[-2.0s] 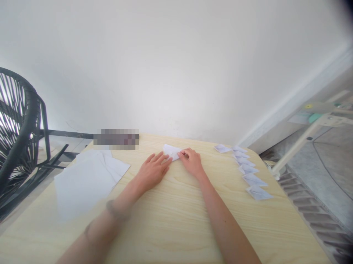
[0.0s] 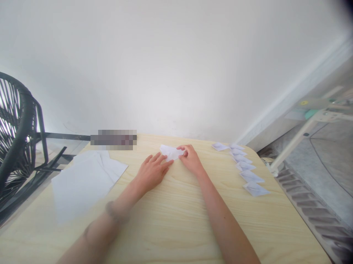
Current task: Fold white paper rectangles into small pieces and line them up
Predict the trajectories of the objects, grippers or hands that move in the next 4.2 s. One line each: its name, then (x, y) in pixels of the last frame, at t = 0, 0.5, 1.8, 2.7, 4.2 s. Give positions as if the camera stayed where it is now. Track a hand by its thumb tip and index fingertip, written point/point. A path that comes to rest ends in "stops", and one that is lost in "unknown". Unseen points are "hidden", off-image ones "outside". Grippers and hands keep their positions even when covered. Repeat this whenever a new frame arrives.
right hand: (183, 157)/(178, 150) (183, 156)/(177, 151) (173, 161)/(174, 157) (173, 161)/(174, 157) (179, 155)/(176, 149)

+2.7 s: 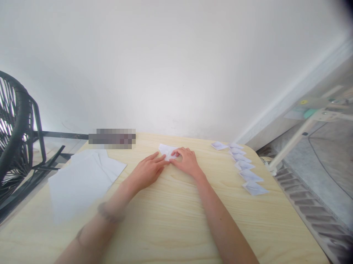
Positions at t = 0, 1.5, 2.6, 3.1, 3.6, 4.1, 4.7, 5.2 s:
left hand: (163, 168)/(170, 163) (164, 167)/(172, 163) (163, 159)/(164, 148) (163, 159)/(164, 148) (167, 162)/(165, 156) (167, 163)/(165, 157) (163, 160)/(165, 157) (163, 161)/(164, 155)
right hand: (172, 161)/(173, 156) (178, 154)/(175, 148) (173, 158)/(171, 152) (172, 158)/(171, 151) (173, 156)/(174, 150) (171, 156)/(173, 150) (174, 158)/(173, 148) (173, 159)/(173, 148)

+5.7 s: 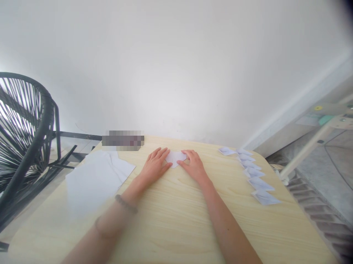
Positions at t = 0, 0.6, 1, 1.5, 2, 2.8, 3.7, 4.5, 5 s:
folded white paper: (175, 157) (175, 157) (175, 159) (174, 162) (174, 160) (175, 162) (173, 167) (174, 169) (173, 161)
left hand: (170, 164)/(171, 151) (171, 164)/(172, 149) (171, 165)/(173, 155) (170, 162)/(173, 157) (171, 162)/(173, 160) (169, 162)/(170, 161) (168, 160)/(169, 160) (174, 169)/(174, 160) (171, 160)/(170, 155)
right hand: (180, 161)/(181, 152) (179, 162)/(181, 150) (180, 161)/(181, 149) (180, 162)/(178, 157) (181, 159)/(179, 161) (181, 159)/(181, 159) (183, 159)/(181, 159) (181, 163)/(182, 163) (183, 158)/(183, 158)

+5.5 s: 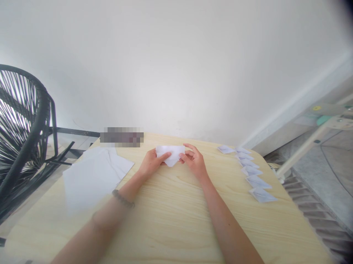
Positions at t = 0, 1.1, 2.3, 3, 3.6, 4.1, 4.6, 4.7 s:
left hand: (171, 153)/(171, 153) (173, 158)/(169, 149) (172, 159)/(171, 145) (170, 157)/(168, 148) (171, 157)/(168, 150) (170, 157)/(173, 156) (169, 153)/(170, 155) (167, 150)/(169, 150)
right hand: (182, 155)/(184, 146) (177, 160)/(179, 152) (183, 154)/(185, 147) (184, 162)/(181, 147) (181, 161)/(178, 156) (186, 154)/(183, 154) (187, 152)/(181, 156) (186, 153)/(180, 158)

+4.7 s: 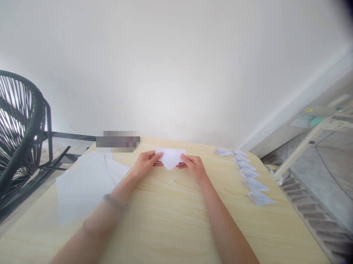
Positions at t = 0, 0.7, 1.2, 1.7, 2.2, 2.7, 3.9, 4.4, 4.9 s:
left hand: (163, 154)/(166, 154) (169, 164)/(169, 164) (166, 157)/(171, 165) (166, 158)/(170, 160) (163, 159)/(166, 157) (162, 161)/(166, 159) (164, 162)/(166, 159) (164, 161)/(164, 160) (162, 160)/(165, 153)
right hand: (182, 156)/(177, 161) (175, 165)/(175, 170) (179, 159)/(176, 166) (181, 157)/(181, 166) (181, 162)/(177, 159) (176, 163)/(173, 158) (178, 161)/(176, 162) (178, 159)/(175, 159) (178, 158)/(178, 159)

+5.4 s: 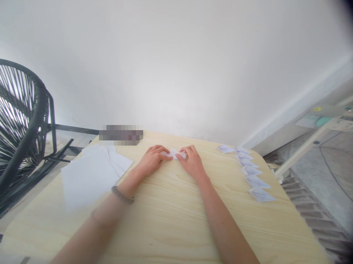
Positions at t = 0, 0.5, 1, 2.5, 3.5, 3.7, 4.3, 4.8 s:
right hand: (179, 155)/(180, 153) (181, 156)/(178, 154) (177, 158)/(176, 157) (173, 158)/(171, 157) stops

